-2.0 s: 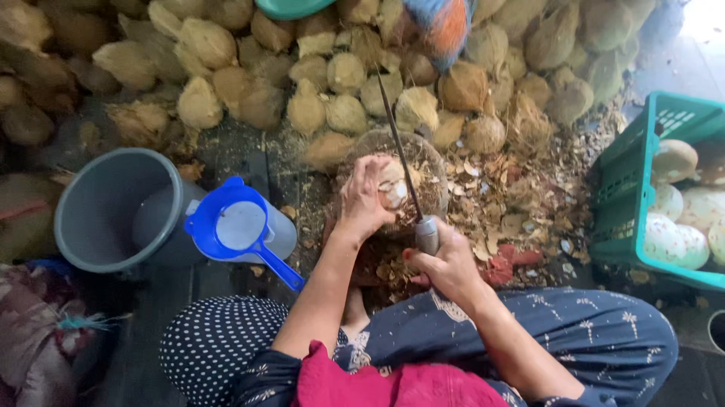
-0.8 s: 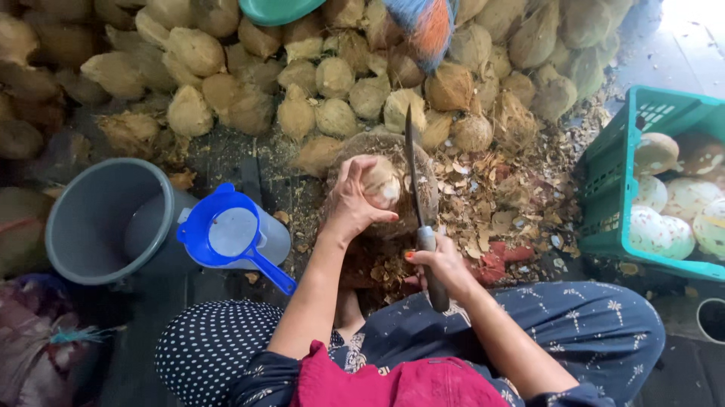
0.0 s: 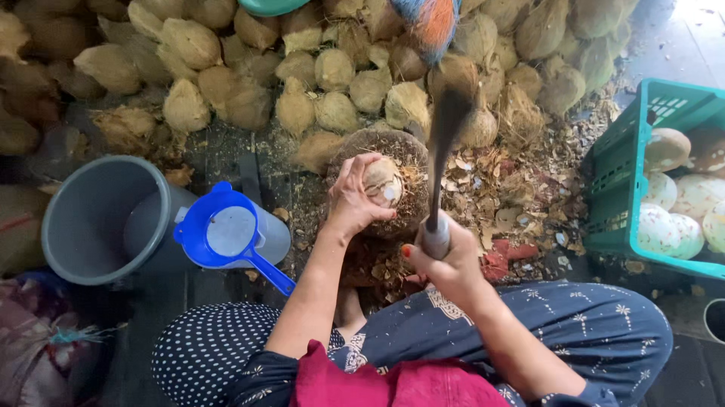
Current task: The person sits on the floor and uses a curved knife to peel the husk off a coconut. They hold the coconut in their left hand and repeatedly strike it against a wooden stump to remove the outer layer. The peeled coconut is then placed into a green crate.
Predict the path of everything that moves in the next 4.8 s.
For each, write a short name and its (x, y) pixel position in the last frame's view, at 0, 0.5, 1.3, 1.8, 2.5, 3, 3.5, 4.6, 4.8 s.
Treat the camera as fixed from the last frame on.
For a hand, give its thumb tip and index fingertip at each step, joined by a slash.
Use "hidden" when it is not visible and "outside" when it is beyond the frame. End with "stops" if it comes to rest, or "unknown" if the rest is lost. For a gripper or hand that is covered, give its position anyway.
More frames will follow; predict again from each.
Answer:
curved knife with grey handle: (437, 187) (436, 200) (407, 196) (408, 201) (401, 209) (410, 209) (406, 216) (435, 206) (407, 201)
left hand: (396, 213)/(378, 157) (393, 215)/(379, 158) (393, 214)/(375, 158) (392, 215)/(373, 158) (390, 224)/(362, 167) (386, 221)/(370, 162) (387, 222)/(365, 162) (380, 216)/(376, 159) (379, 216)/(374, 160)
right hand: (404, 247)/(417, 248) (404, 243)/(414, 246) (401, 253)/(408, 244) (397, 253)/(404, 247) (399, 265)/(402, 257) (400, 261)/(406, 258) (398, 272)/(405, 264) (398, 246)/(408, 264) (396, 261)/(402, 259)

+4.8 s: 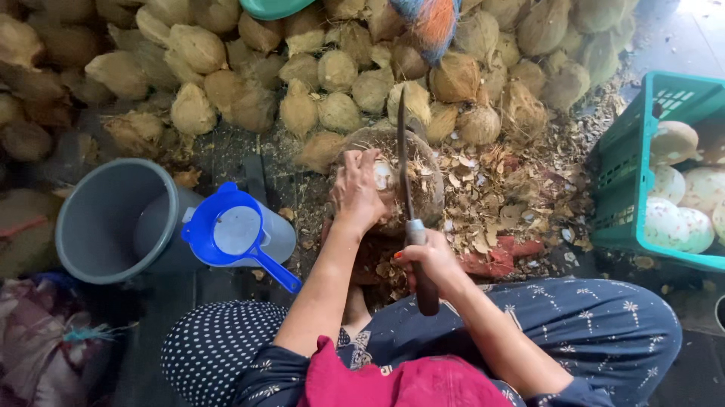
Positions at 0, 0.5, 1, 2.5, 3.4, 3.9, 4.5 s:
coconut being shelled: (374, 180) (372, 181) (372, 179) (357, 191) (363, 189) (351, 189) (370, 191)
curved knife with grey handle: (408, 198) (405, 192) (404, 204) (425, 215) (401, 213) (410, 207) (403, 183)
left hand: (381, 214)/(374, 158) (377, 213)/(377, 156) (378, 214)/(377, 156) (382, 217)/(349, 163) (379, 210)/(359, 168) (368, 221)/(336, 160) (357, 215)/(363, 171)
right hand: (397, 257)/(403, 255) (397, 258)/(404, 251) (396, 260)/(405, 259) (415, 250)/(422, 239) (398, 264)/(404, 251) (425, 259)/(424, 251) (401, 260)/(411, 247)

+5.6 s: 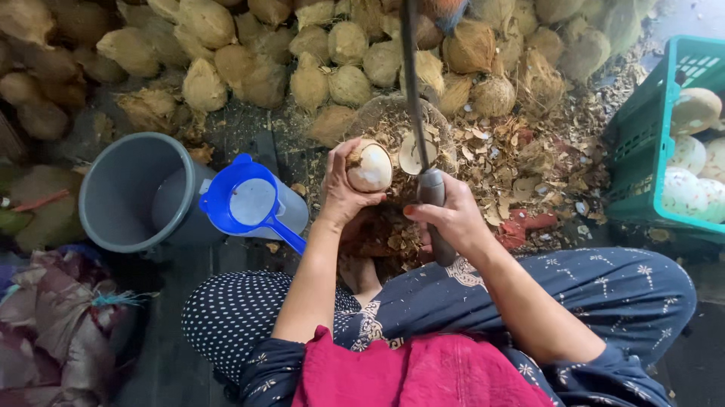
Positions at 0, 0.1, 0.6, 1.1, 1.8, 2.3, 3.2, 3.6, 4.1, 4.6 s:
coconut being shelled: (368, 166) (368, 166) (363, 173) (362, 169) (372, 161) (380, 157) (379, 155) (377, 158) (380, 163) (376, 154)
curved knife with grey handle: (421, 141) (414, 153) (450, 154) (425, 185) (420, 194) (422, 172) (416, 158) (423, 165) (404, 172) (422, 160)
cup-shaped coconut shell piece: (416, 155) (416, 155) (458, 105) (481, 134) stops
left hand: (387, 197)/(357, 137) (389, 196)/(357, 138) (377, 205)/(346, 149) (378, 203)/(334, 165) (402, 188)/(365, 136) (394, 187)/(371, 141) (392, 180)/(375, 138) (395, 185)/(371, 140) (399, 190)/(372, 145) (389, 177)/(372, 139)
right hand: (407, 212)/(417, 200) (401, 217)/(409, 208) (435, 200)/(444, 188) (430, 221)/(431, 215) (421, 238)/(421, 225) (417, 214)/(424, 202) (407, 222)/(422, 211) (416, 215)/(423, 206) (407, 233)/(408, 220) (410, 226)/(428, 221)

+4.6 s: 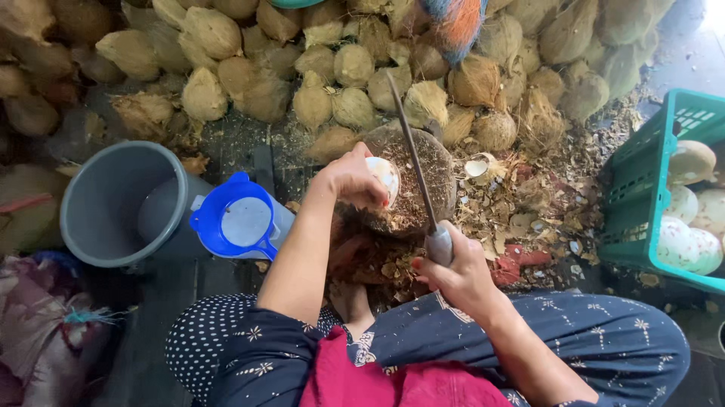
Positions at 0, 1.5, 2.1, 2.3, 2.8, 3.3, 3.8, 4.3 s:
coconut being shelled: (377, 182) (378, 195) (391, 188) (389, 189) (386, 190) (390, 189) (380, 182) (389, 188)
curved knife with grey handle: (426, 198) (416, 213) (434, 194) (426, 205) (417, 207) (421, 213) (433, 202) (444, 181)
left hand: (390, 207)/(374, 166) (392, 225)/(369, 175) (398, 218)/(394, 163) (392, 223)/(391, 168) (394, 220)/(386, 162) (394, 218)/(390, 167) (403, 208)/(369, 155) (396, 212)/(383, 166)
right hand: (410, 264)/(429, 261) (408, 259)/(411, 250) (412, 249)/(428, 243) (415, 250)/(424, 250) (409, 254)/(415, 255) (408, 255)/(409, 256) (420, 255)/(425, 247) (419, 251)/(435, 238)

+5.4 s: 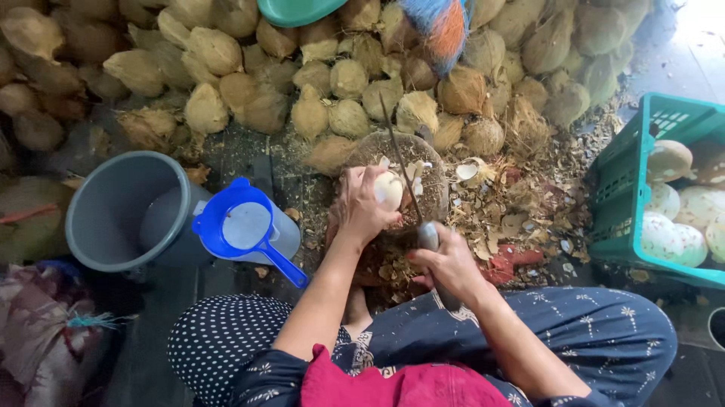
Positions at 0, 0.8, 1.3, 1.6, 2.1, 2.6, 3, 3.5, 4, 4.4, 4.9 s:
curved knife with grey handle: (415, 201) (432, 184) (402, 182) (411, 201) (414, 213) (407, 212) (414, 216) (408, 214) (416, 216) (414, 211) (408, 212)
left hand: (395, 215)/(383, 173) (395, 212)/(372, 166) (386, 214)/(379, 161) (378, 209)/(377, 165) (401, 216)/(367, 160) (393, 212)/(371, 164) (387, 225)/(380, 172) (392, 214)/(383, 167) (406, 216)/(377, 170) (392, 217)/(372, 172) (383, 224)/(367, 173)
right hand: (409, 257)/(416, 245) (408, 233)/(419, 229) (397, 247)/(409, 236) (407, 242)/(415, 244) (409, 256)/(415, 250) (393, 252)/(399, 250) (408, 263)/(415, 258) (397, 258)/(403, 255) (410, 264)/(415, 257) (410, 253)/(415, 254) (402, 256)/(408, 256)

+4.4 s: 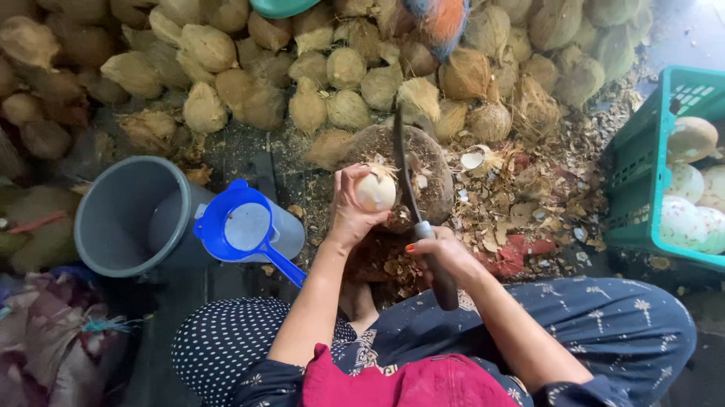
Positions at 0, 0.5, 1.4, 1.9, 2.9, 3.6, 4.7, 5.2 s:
curved knife with grey handle: (412, 207) (407, 208) (418, 182) (409, 206) (420, 210) (405, 208) (413, 217) (406, 204)
left hand: (390, 213)/(367, 169) (381, 221)/(363, 169) (391, 213)/(378, 160) (383, 221)/(376, 163) (387, 213)/(385, 162) (384, 211)/(367, 164) (386, 218)/(364, 162) (400, 210)/(376, 168)
right hand: (409, 251)/(415, 251) (402, 253)/(408, 253) (412, 247)/(422, 237) (405, 255)/(413, 247) (405, 247)/(414, 245) (400, 249)/(408, 250) (410, 262)/(416, 256) (398, 253)/(404, 252)

